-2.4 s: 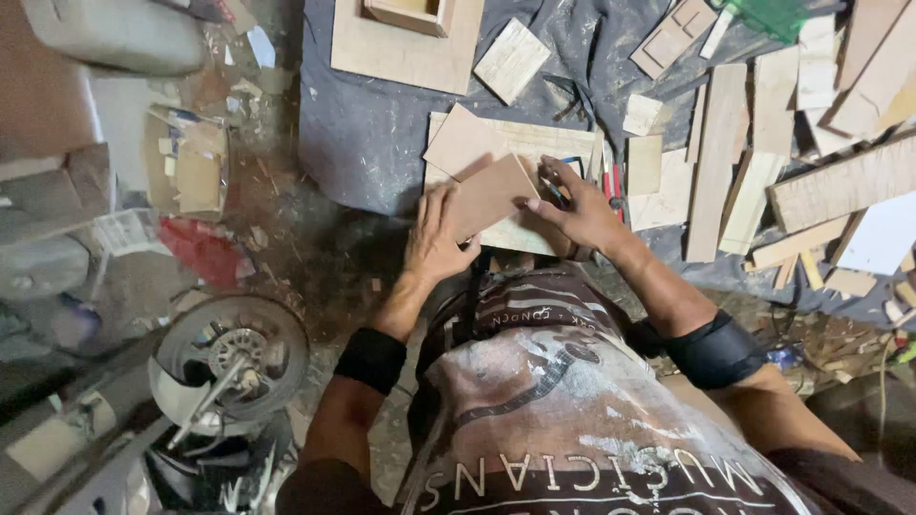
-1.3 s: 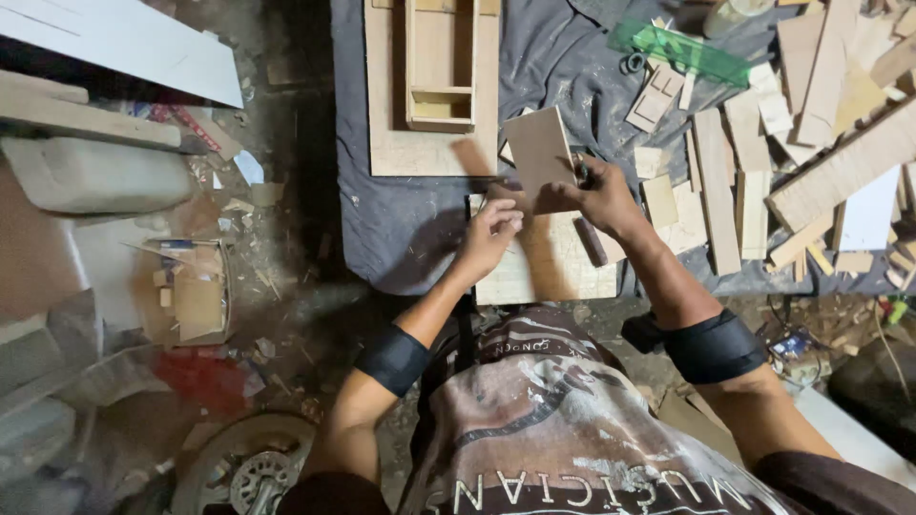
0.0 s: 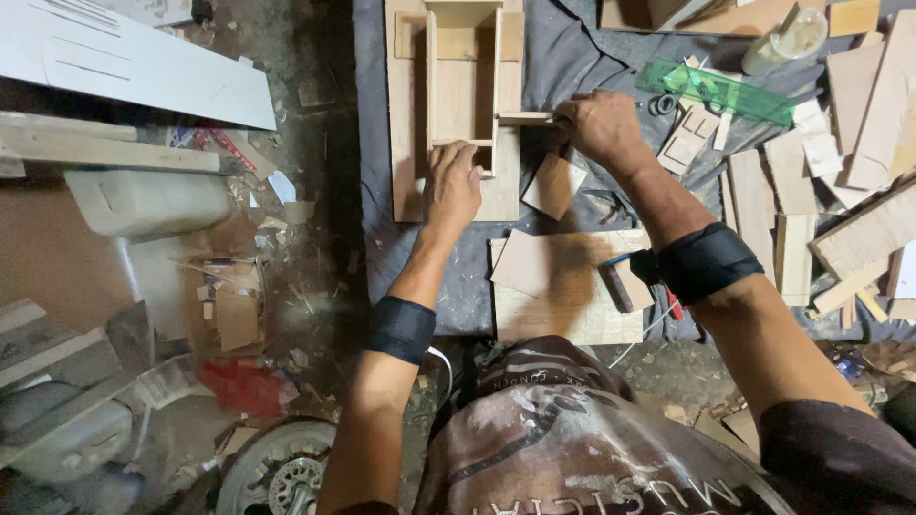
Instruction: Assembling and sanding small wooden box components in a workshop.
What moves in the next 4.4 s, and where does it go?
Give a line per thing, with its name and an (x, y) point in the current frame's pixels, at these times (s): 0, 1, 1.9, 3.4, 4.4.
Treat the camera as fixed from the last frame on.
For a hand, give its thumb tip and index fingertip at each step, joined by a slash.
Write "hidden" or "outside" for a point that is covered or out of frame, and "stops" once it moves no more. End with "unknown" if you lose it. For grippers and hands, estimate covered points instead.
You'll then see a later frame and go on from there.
rectangular brown plywood panel: (530, 119) (539, 112) (559, 109) stops
dark pen: hidden hidden (542, 165) (507, 145) (506, 145)
left hand: (479, 172)/(475, 146) (503, 112)/(517, 111) (513, 106)/(517, 99) stops
right hand: (557, 125)/(562, 119) (566, 127)/(563, 104) (537, 160)/(534, 148) (508, 155)/(509, 144) (507, 154)/(510, 143)

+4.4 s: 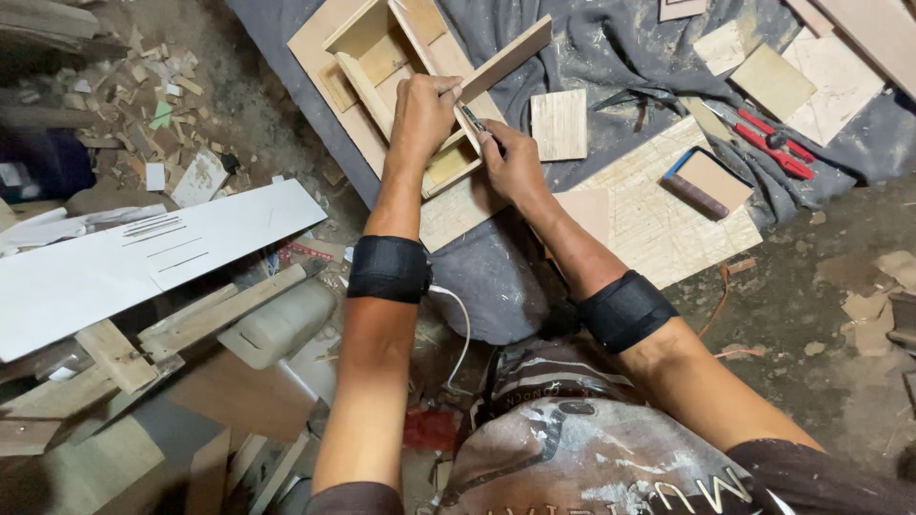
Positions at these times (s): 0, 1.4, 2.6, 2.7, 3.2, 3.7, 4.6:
dark pen: (477, 126) (577, 27) (556, 7) (554, 4) (551, 7) (551, 8) (554, 13)
left hand: (455, 86)/(458, 74) (451, 80)/(454, 69) (459, 317)/(453, 311) (474, 339)/(468, 335) (517, 398)/(512, 395) (516, 393)/(508, 387) (527, 406)/(522, 398)
right hand: (482, 134)/(480, 121) (557, 37)/outside (548, 24)/(538, 1) (546, 23)/(535, 0) (540, 24)/(531, 8) (543, 24)/(532, 11) (544, 32)/(534, 17)

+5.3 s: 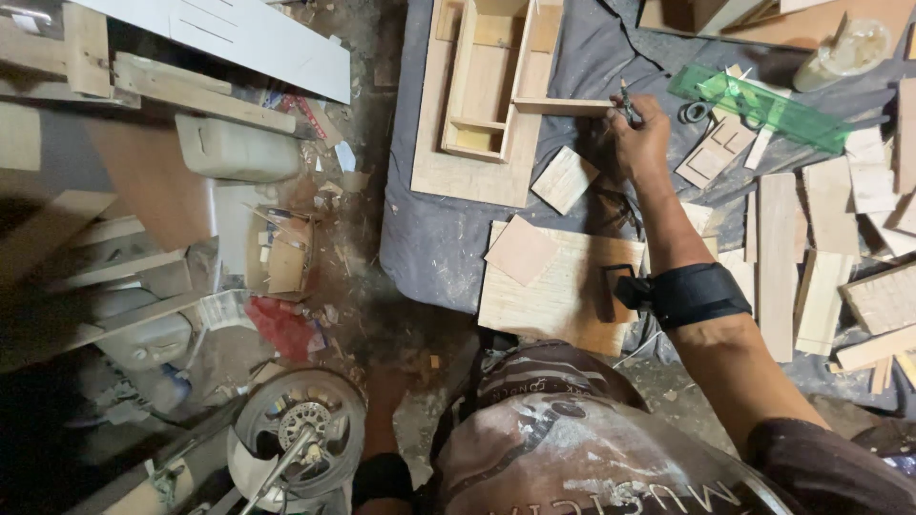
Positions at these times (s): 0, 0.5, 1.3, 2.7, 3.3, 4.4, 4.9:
rectangular brown plywood panel: (564, 107) (566, 108) (559, 122) (557, 124) (555, 121) (546, 281) (570, 307)
dark pen: (628, 106) (629, 105) (617, 115) (614, 118) (617, 118) (582, 339) (574, 367)
left hand: (420, 375)/(410, 375) (403, 378)/(400, 381) (395, 370)/(394, 377) (396, 360)/(396, 352) (397, 361)/(397, 354) (509, 289)/(517, 275) (516, 287)/(517, 241)
right hand: (612, 114)/(614, 99) (615, 112)/(617, 96) (605, 126)/(602, 117) (603, 129)/(598, 118) (604, 127)/(599, 116) (573, 325)/(570, 320) (568, 354)/(566, 351)

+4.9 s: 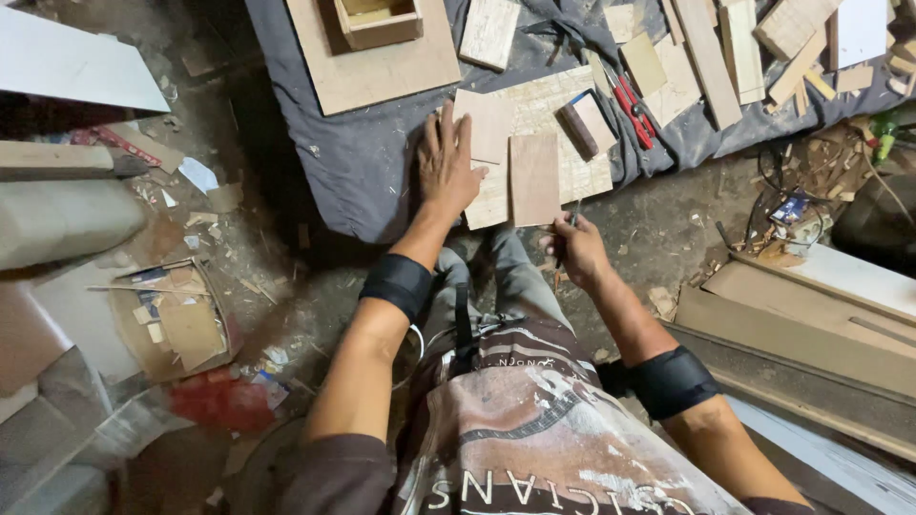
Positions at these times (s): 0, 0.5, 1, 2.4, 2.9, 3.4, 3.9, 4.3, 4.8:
rectangular brown plywood panel: (534, 180) (520, 167) (522, 157) (513, 155) (517, 157) (515, 155) (519, 147) (518, 157) (516, 161)
dark pen: (571, 226) (568, 198) (576, 165) outside (584, 127) hidden hidden hidden hidden
green transparent ruler: hidden hidden hidden outside (547, 92) (561, 131) stops
thin pale square plywood piece: (479, 126) (456, 135) (442, 137) stops
left hand: (486, 170)/(467, 115) (471, 172)/(443, 111) (532, 198)/(518, 127) (477, 288)/(449, 273) (517, 185)/(498, 161) (537, 176)/(510, 123) (529, 144)/(513, 115) stops
right hand: (560, 218)/(556, 216) (555, 201)/(547, 207) (561, 161)/(556, 167) outside (582, 141)/(580, 114) (582, 184)/(578, 144) (587, 187)/(569, 150) stops

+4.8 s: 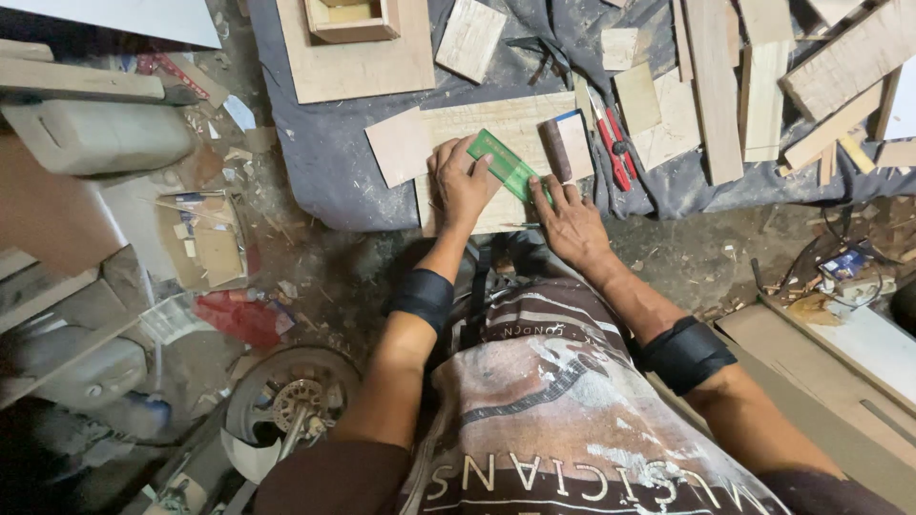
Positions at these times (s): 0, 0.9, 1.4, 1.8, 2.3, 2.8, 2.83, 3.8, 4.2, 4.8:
dark pen: hidden (540, 221) (565, 168) (570, 152) (523, 154) (545, 128) (551, 127) (543, 201) (561, 190) (550, 168)
green transparent ruler: (512, 170) (514, 172) (519, 178) (523, 182) (514, 176) (527, 182) (527, 183) (513, 176) (513, 178) (506, 175)
right hand: (548, 217)/(536, 176) (549, 218)/(549, 176) (536, 159)/(531, 153) (541, 159)/(547, 144) (517, 163)/(519, 151) (538, 144)/(540, 119) (542, 144)/(545, 115) (544, 192)/(545, 174) (542, 178)/(543, 165) (523, 163)/(524, 159)

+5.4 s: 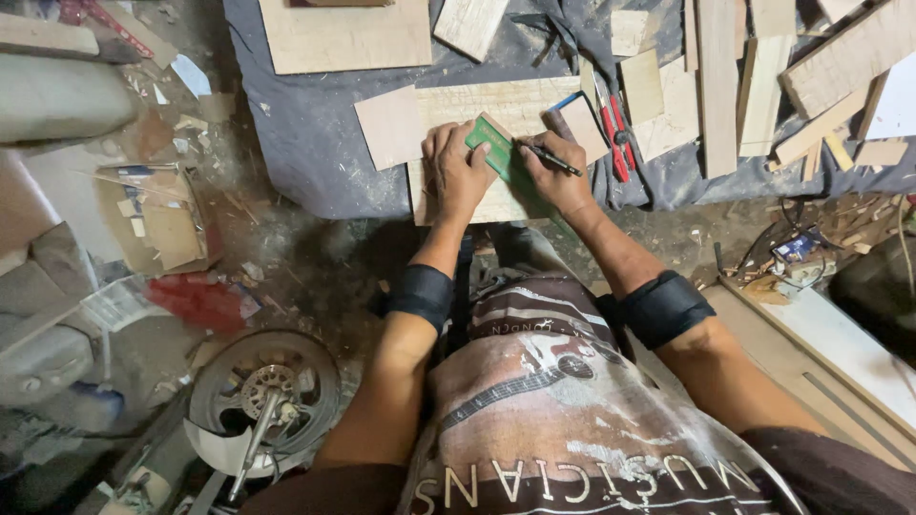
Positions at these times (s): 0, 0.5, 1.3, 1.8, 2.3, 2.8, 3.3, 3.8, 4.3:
dark pen: (550, 157) (550, 176) (536, 194) (535, 194) (546, 198) (534, 183) stops
green transparent ruler: (505, 160) (505, 160) (502, 162) (502, 158) (499, 153) (494, 149) stops
left hand: (486, 148)/(473, 124) (485, 150)/(471, 126) (481, 184)/(477, 140) (485, 152)/(471, 125) stops
right hand: (524, 149)/(523, 143) (534, 157)/(530, 141) (516, 196)/(526, 159) (517, 194)/(525, 158) (526, 176)/(530, 155) (515, 171)/(522, 165) stops

